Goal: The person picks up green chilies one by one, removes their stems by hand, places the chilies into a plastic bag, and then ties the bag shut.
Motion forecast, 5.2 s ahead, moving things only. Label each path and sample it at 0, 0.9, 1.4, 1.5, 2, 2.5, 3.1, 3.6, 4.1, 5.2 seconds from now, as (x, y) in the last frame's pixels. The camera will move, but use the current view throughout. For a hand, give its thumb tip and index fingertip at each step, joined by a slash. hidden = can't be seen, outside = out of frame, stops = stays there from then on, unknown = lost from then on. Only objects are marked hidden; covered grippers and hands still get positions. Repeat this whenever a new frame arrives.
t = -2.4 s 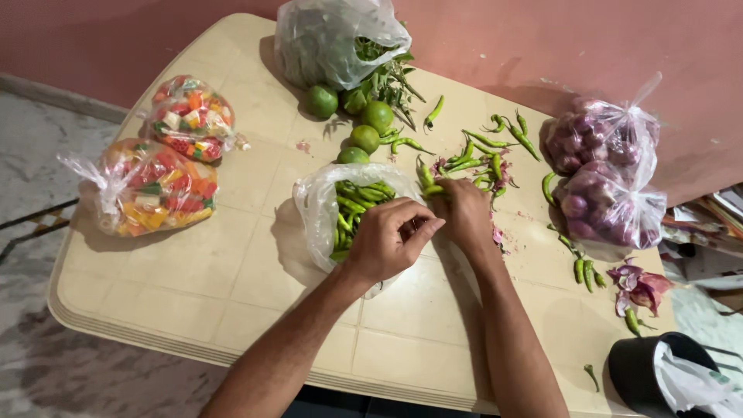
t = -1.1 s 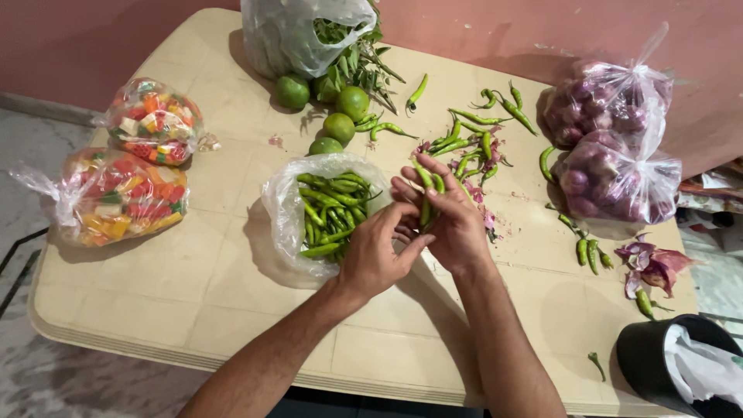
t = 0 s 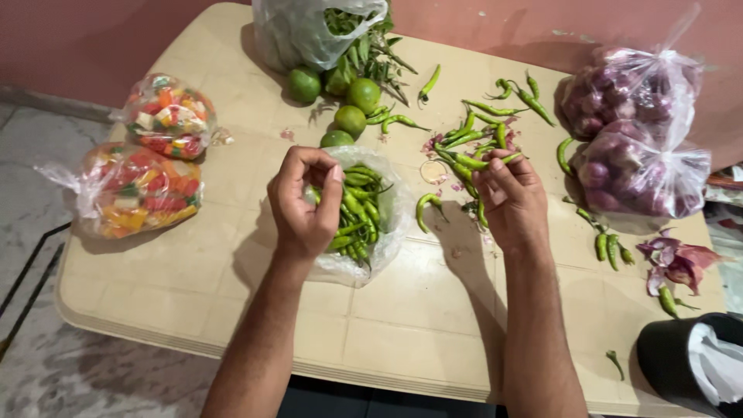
slender green chili: (478, 163) (433, 194) hidden hidden hidden hidden hidden hidden hidden hidden
hooked green chili: (423, 204) (423, 204) (423, 204) (413, 208) (426, 191) (418, 195) (336, 190) hidden hidden hidden
long green chili: (467, 182) (467, 182) (467, 182) (467, 182) (467, 182) (467, 182) (467, 182) (459, 174) (427, 192) (346, 218)
left hand: (337, 168)/(333, 165) (403, 207)/(400, 192) (353, 172)/(335, 171) (358, 174)/(338, 158) (421, 219)/(412, 191) (420, 213)/(416, 201) (349, 184)/(328, 193) (410, 209)/(387, 209) (412, 211)/(407, 182) (356, 174)/(348, 146)
right hand: (494, 163)/(497, 156) (447, 196)/(449, 182) (440, 190)/(440, 180) (433, 199)/(436, 184) (441, 189)/(441, 175) (436, 196)/(443, 183) (490, 163)/(492, 159) (466, 188)/(474, 175) (445, 199)/(443, 184) (440, 187)/(437, 183)

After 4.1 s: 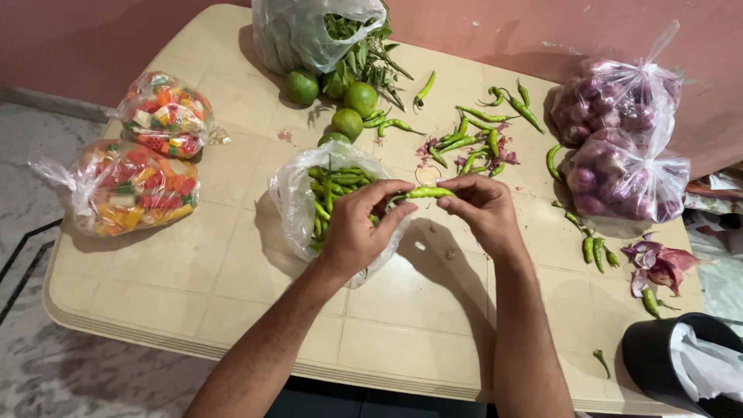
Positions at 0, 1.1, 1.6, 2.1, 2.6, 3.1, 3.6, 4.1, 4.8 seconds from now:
long green chili: (427, 193) (348, 217) (348, 217) (348, 217) (348, 217) (348, 217) (348, 217) (348, 217) hidden
curved green chili: (550, 160) (550, 160) (550, 160) (550, 160) (550, 160) (550, 160) (553, 170) (514, 152) (400, 174)
left hand: (414, 209)/(409, 182) (360, 174)/(352, 146) (391, 191)/(393, 182) (491, 168)/(502, 159) (509, 141)/(504, 121) (524, 143)/(530, 138) (534, 167)/(538, 165) (490, 170)/(489, 166) (389, 168)/(383, 166)
right hand: (444, 200)/(443, 185) (440, 188)/(437, 184) (497, 171)/(504, 157) (546, 177)/(561, 162) (557, 185)/(580, 165) (527, 193)/(529, 186) (533, 197)/(535, 195) (517, 175)/(520, 168) (400, 212)/(411, 201)

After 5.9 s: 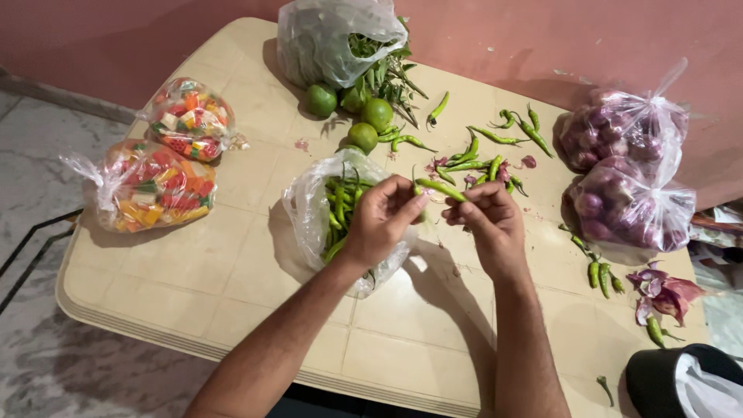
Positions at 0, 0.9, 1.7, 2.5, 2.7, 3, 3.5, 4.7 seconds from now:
straight light green chili: (439, 108) (439, 108) (434, 109) (467, 184) (457, 184) (415, 200) hidden hidden
left hand: (426, 200)/(422, 204) (396, 191)/(391, 189) (439, 140)/(437, 131) (453, 185)/(451, 178) (386, 175)/(392, 170) (337, 183)/(330, 178) (324, 183)/(331, 153) (291, 169)/(298, 131)
right hand: (463, 207)/(468, 200) (425, 213)/(419, 203) (491, 200)/(502, 186) (469, 199)/(462, 184) (465, 202)/(458, 178) (421, 218)/(421, 191) (384, 228)/(392, 189) (440, 191)/(444, 168)

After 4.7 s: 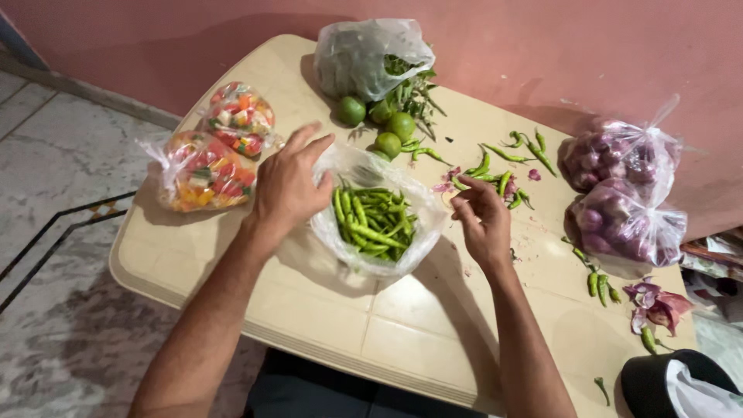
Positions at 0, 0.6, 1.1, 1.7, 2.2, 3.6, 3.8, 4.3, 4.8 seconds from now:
thin wavy green chili: (430, 152) hidden hidden hidden (464, 190) (420, 205) (422, 201) (433, 215) (431, 220)
short green chili: (410, 146) (410, 146) hidden hidden (476, 207) (470, 206) (471, 209) (467, 209) (462, 212)
left hand: (325, 168)/(334, 135) (449, 172)/(441, 152) (423, 177)/(418, 158) (413, 161)/(414, 161) (470, 196)/(468, 190) (427, 210)/(426, 198) (428, 206)/(428, 195) (441, 221)/(440, 212) (440, 226)/(438, 218)
right hand: (455, 198)/(459, 178) (488, 210)/(489, 206) (487, 209)/(490, 205) (481, 214)/(482, 211) (481, 215)/(481, 195) (470, 217)/(473, 209) (468, 221)/(475, 211) (475, 222)/(468, 209) (474, 216)/(465, 212)

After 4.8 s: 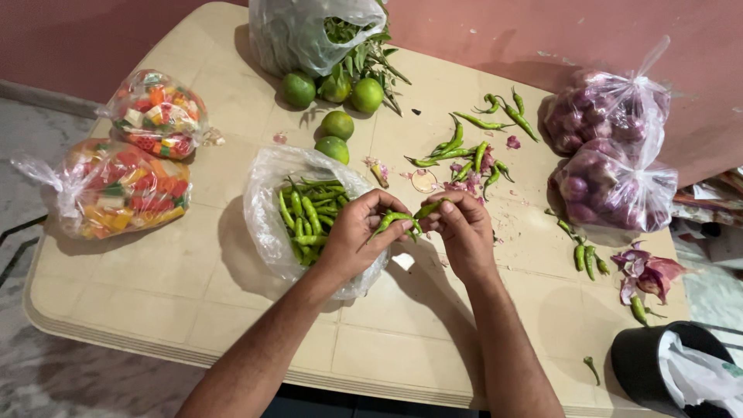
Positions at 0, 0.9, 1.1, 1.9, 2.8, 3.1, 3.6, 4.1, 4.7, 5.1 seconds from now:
thin wavy green chili: (396, 217) (401, 236) (400, 234) (414, 231) (391, 217) (389, 206) (391, 207) (383, 215) hidden hidden
short green chili: (428, 209) (432, 215) (434, 216) (568, 238) (588, 285) stops
left hand: (407, 222)/(405, 213) (409, 226)/(409, 211) (408, 227)/(410, 212) (428, 235)/(425, 219) (413, 219)/(410, 210) (404, 215)/(406, 221) (269, 161)/(255, 121) (371, 204)/(388, 197) (339, 177)/(335, 162) (429, 201)/(430, 193)
right hand: (446, 204)/(435, 201) (438, 226)/(446, 207) (442, 224)/(452, 186) (583, 205)/(583, 199) (420, 227)/(414, 210) (428, 219)/(420, 214) (412, 226)/(417, 216) (381, 240)/(394, 205) (466, 194)/(458, 194) (544, 188)/(553, 179)

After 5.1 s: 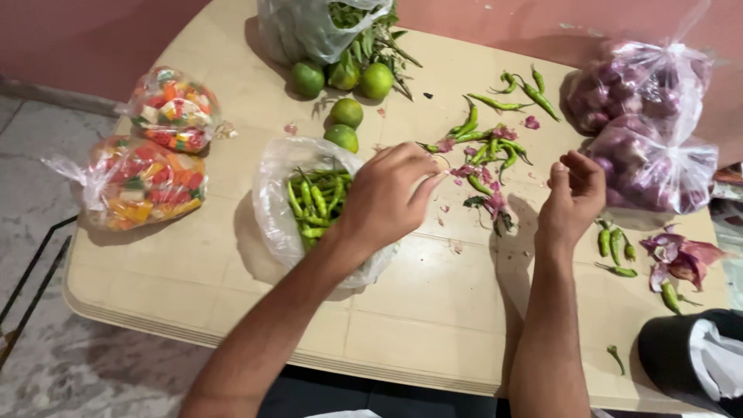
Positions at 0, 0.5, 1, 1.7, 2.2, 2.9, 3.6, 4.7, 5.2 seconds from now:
open plastic bag of green chilies: (316, 209) (316, 209) (316, 209) (316, 209) (316, 209) (316, 209) (321, 219) (379, 159) (387, 151)
small bunch of green chilies: (467, 128) (465, 120) (512, 134) (482, 154) (356, 198) (421, 158) hidden hidden hidden
left hand: (432, 183)/(433, 175) (473, 138)/(471, 134) (516, 143)/(517, 131) (466, 163)/(460, 166) (284, 197)/(273, 182) (300, 182)/(294, 161) (287, 196)/(250, 180) (377, 103)/(369, 77) (486, 246)/(497, 216)
right hand: (561, 164)/(570, 154) (535, 171)/(550, 159) (526, 161)/(537, 139) (499, 167)/(498, 144) (372, 188)/(384, 173) (430, 149)/(442, 119) (369, 224)/(391, 188) (426, 227)/(418, 206) (494, 181)/(496, 158)

